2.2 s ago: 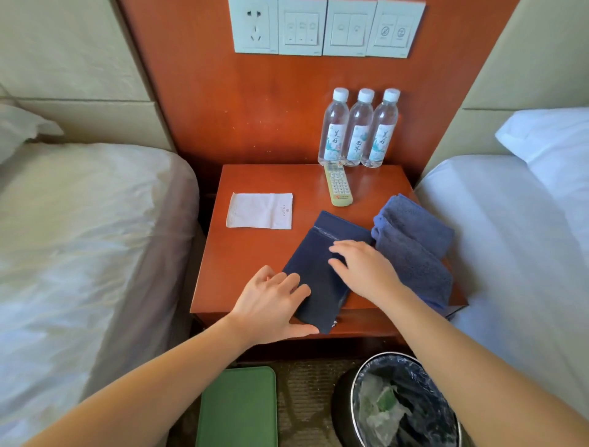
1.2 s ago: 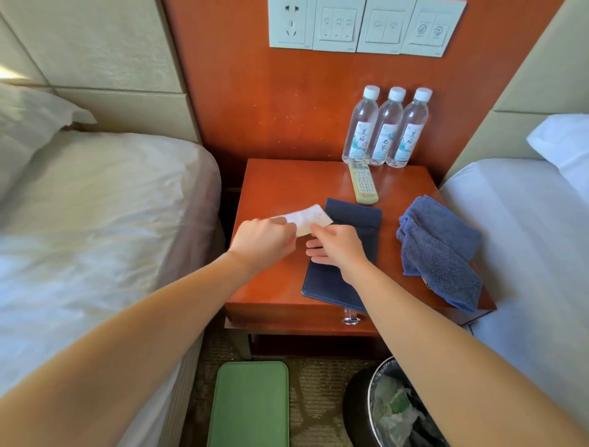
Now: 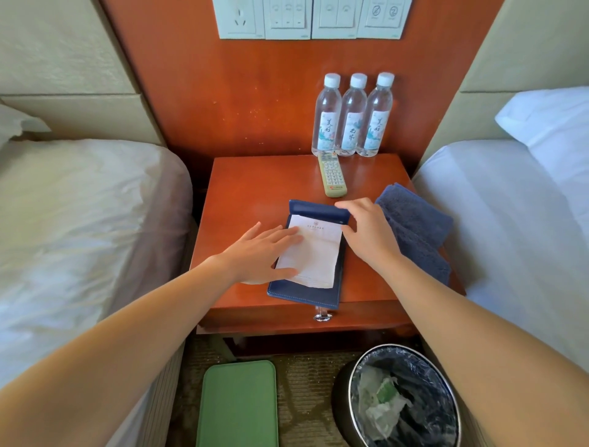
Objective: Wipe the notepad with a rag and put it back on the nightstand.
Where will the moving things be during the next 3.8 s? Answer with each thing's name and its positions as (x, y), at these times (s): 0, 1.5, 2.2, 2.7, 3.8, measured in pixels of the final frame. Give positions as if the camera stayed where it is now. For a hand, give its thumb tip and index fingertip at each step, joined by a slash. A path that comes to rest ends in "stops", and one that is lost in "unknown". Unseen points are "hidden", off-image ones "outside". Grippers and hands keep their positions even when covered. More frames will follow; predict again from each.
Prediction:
dark blue notepad holder: (311, 254) (302, 282) (310, 260) (395, 233) (383, 182)
white note paper: (311, 251) (300, 263) (310, 258) (392, 233) (381, 181)
blue rag: (416, 230) (260, 223) (234, 211) (234, 211) (240, 239)
left hand: (298, 268)/(303, 232) (252, 213)/(239, 194) (291, 253)/(290, 223) (356, 239)/(361, 209) (222, 216)/(232, 201)
right hand: (347, 223)/(338, 201) (239, 185)/(249, 201) (330, 235)/(321, 222) (365, 270)/(367, 226) (255, 238)/(261, 228)

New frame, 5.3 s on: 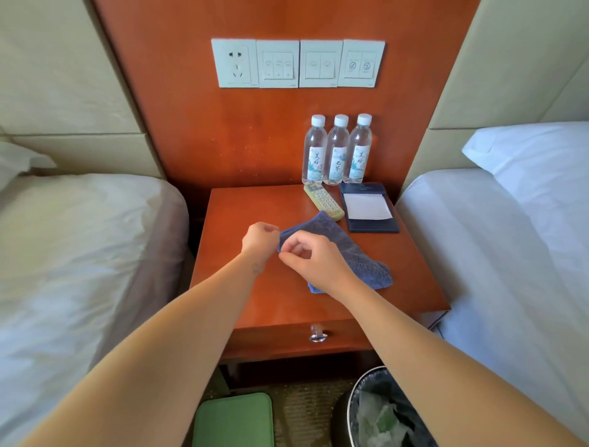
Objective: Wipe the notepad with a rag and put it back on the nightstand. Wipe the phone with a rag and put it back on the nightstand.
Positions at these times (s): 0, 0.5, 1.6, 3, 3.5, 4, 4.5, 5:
left hand: (272, 235)/(278, 229) (252, 230)/(257, 231) (239, 272)/(238, 258) outside outside outside outside outside
right hand: (280, 254)/(282, 255) (209, 283)/(211, 270) (269, 286)/(275, 260) outside outside outside outside outside

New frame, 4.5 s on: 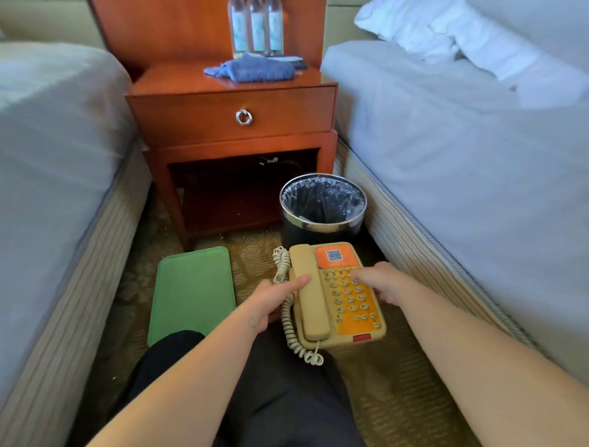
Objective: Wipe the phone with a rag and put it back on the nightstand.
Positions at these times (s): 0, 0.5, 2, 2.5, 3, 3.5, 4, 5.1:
blue rag: (252, 69) (252, 69) (252, 69) (266, 62) (202, 32) (201, 52) (207, 55) (226, 68)
beige and orange corded telephone: (334, 294) (248, 208) (181, 53) (193, 46) (193, 38) (193, 44) (200, 54) (200, 42)
left hand: (314, 274)/(281, 280) (214, 171)/(194, 203) (160, 31)/(153, 50) (176, 34)/(170, 43) (183, 35)/(172, 40) (183, 50)/(176, 49) (189, 66)/(178, 53) (197, 62)/(180, 18)
right hand: (348, 278)/(355, 277) (272, 195)/(276, 194) (206, 50)/(206, 61) (258, 43)/(261, 45) (200, 3)/(206, 15) (180, 36)/(189, 29) (185, 36)/(197, 31) (208, 44)/(216, 50)

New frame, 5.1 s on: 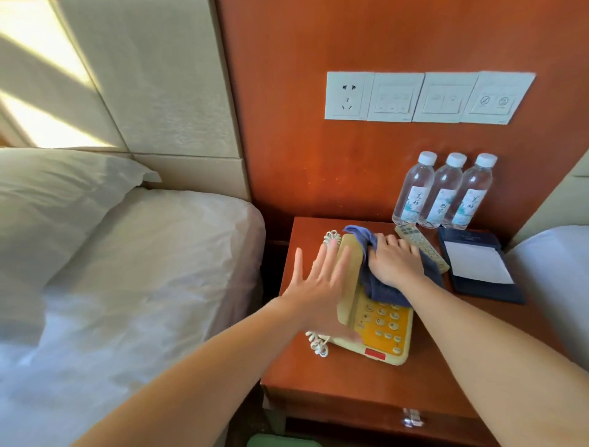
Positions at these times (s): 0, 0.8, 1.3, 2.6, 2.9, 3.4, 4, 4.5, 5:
blue rag: (387, 272) (403, 308) (395, 288) (408, 347) (403, 296) (397, 269) (431, 360) (415, 292) (430, 337)
beige and orange corded telephone: (373, 302) (367, 298) (369, 298) (370, 295) (372, 294) (372, 297) (353, 324) stops
left hand: (362, 339)/(349, 247) (341, 351)/(359, 257) (345, 351)/(358, 256) (335, 349)/(356, 257) (344, 350)/(356, 255) (351, 351)/(358, 257) (350, 299)/(367, 263) (356, 289)/(357, 258) (357, 292)/(357, 260)
right hand: (371, 245)/(377, 239) (380, 306)/(387, 285) (375, 275)/(387, 249) (381, 328)/(414, 301) (397, 274)/(409, 261) (384, 243)/(385, 250) (428, 319)/(430, 328) (393, 256)/(388, 263) (417, 297)/(409, 292)

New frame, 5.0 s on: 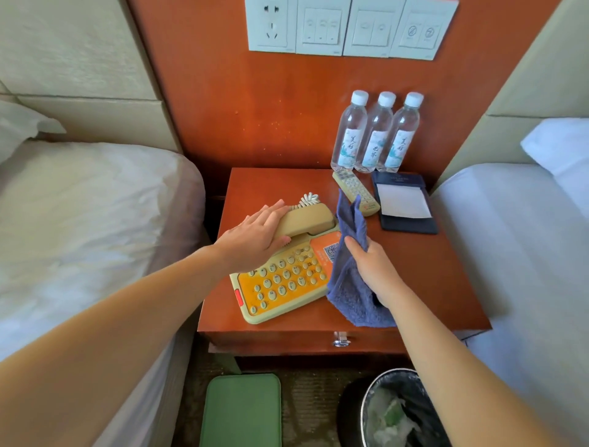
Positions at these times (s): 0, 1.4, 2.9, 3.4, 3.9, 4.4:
blue rag: (354, 269) (321, 256) (346, 271) (354, 272) (347, 247) (353, 240)
beige and orange corded telephone: (287, 265) (274, 268) (285, 262) stops
left hand: (289, 236)/(290, 206) (237, 263)/(235, 227) (270, 269)/(232, 223) (265, 277)/(237, 230) (265, 273)/(240, 228) (263, 279)/(243, 238)
right hand: (345, 235)/(339, 231) (295, 229)/(300, 200) (336, 240)/(343, 224) (348, 237)/(351, 247) (331, 208)/(327, 210) (335, 196)/(331, 203)

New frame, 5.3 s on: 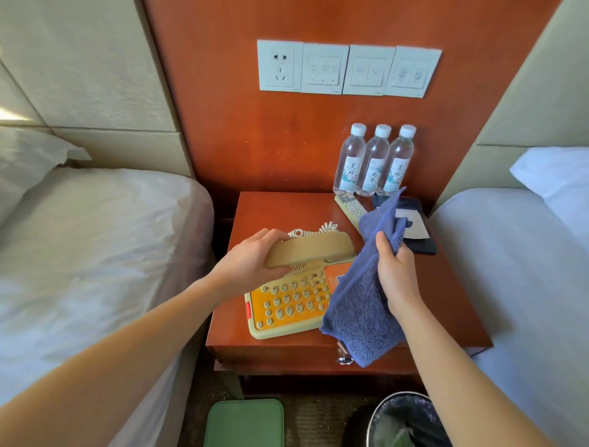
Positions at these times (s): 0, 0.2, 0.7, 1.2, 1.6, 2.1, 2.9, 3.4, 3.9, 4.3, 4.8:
blue rag: (368, 286) (339, 290) (355, 300) (346, 294) (345, 269) (339, 247) (324, 274) (322, 266) (325, 263) (317, 287) (320, 260)
beige and orange corded telephone: (299, 284) (295, 289) (300, 290) (296, 290) (293, 281) (320, 278) (304, 274) (307, 271) (300, 273) (319, 263) (306, 268)
left hand: (291, 266)/(290, 236) (293, 277)/(288, 246) (310, 290)/(295, 239) (260, 332)/(277, 245) (274, 326)/(258, 242) (321, 279)/(290, 232) (289, 298)/(273, 266) (300, 299)/(293, 263) (260, 284)/(253, 281) (288, 298)/(287, 264) (291, 297)/(284, 260)
right hand: (379, 231)/(370, 238) (336, 240)/(333, 240) (347, 257)/(351, 234) (340, 251)/(352, 231) (327, 226)/(327, 209) (315, 214)/(310, 199) (301, 239)/(301, 214) (294, 227)/(303, 209) (294, 221)/(300, 207) (284, 275)/(297, 240) (291, 223)/(294, 209)

